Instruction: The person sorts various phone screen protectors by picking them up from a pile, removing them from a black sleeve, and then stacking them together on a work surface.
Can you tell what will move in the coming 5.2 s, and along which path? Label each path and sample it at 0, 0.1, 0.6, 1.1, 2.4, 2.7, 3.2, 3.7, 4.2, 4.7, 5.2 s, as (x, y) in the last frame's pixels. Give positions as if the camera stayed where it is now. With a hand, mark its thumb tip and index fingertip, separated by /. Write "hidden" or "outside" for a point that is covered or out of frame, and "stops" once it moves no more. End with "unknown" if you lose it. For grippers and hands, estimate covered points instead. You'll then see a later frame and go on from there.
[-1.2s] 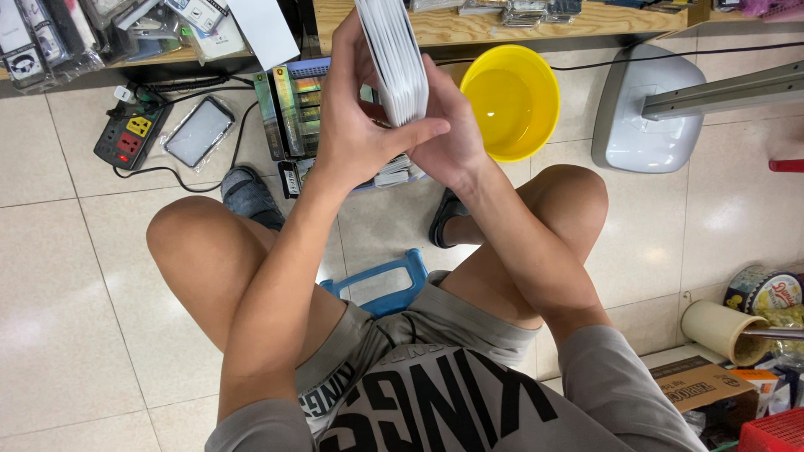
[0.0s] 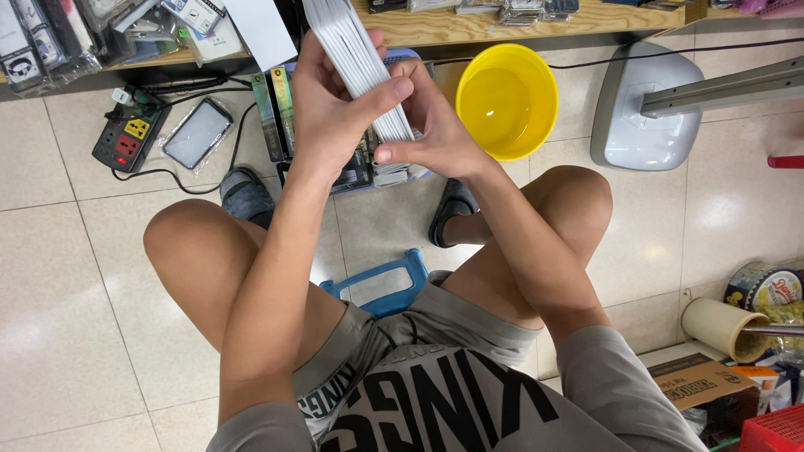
stack of white screen protectors: (358, 65) (361, 69) (364, 68) (363, 68) (333, 72) (313, 59) (341, 64) (319, 70) (319, 67) (353, 58) (351, 61)
left hand: (405, 88)/(365, 36) (408, 91)/(373, 40) (414, 90)/(374, 41) (410, 87)/(371, 43) (350, 41)/(290, 7) (301, 26)/(223, 2) (348, 45)/(269, 8) (291, 33)/(256, 11) (317, 31)/(261, 10) (364, 50)/(271, 10) (343, 62)/(356, 51)
right hand: (379, 152)/(392, 92) (377, 157)/(394, 99) (370, 153)/(388, 99) (367, 153)/(379, 99) (375, 121)/(378, 78) (355, 121)/(412, 30) (359, 123)/(424, 48) (380, 111)/(382, 75) (370, 106)/(377, 76) (386, 100)/(392, 73) (386, 87)/(383, 78)

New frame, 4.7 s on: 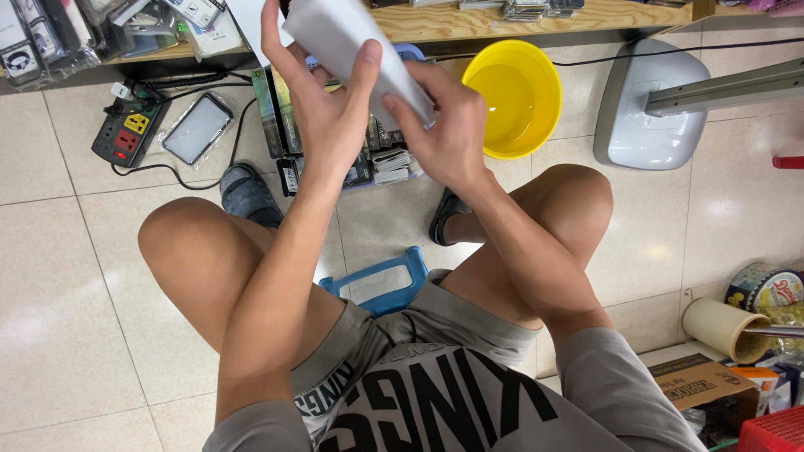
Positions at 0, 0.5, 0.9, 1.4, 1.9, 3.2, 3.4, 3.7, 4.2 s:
stack of white screen protectors: (358, 58) (356, 61) (345, 72) (340, 66) (341, 117) (323, 115) stops
left hand: (369, 48)/(275, 7) (347, 60)/(360, 49) (334, 74)/(352, 65) (310, 73)/(277, 43) (438, 171)/(430, 151) (466, 175)/(458, 141) (469, 178)/(461, 144) (461, 171)/(453, 140) (486, 162)/(483, 138)
right hand: (391, 99)/(397, 72) (391, 86)/(387, 76) (365, 110)/(376, 80) (358, 88)/(360, 76) (350, 128)/(369, 118) (470, 42)/(470, 54) (508, 19)/(504, 26) outside outside

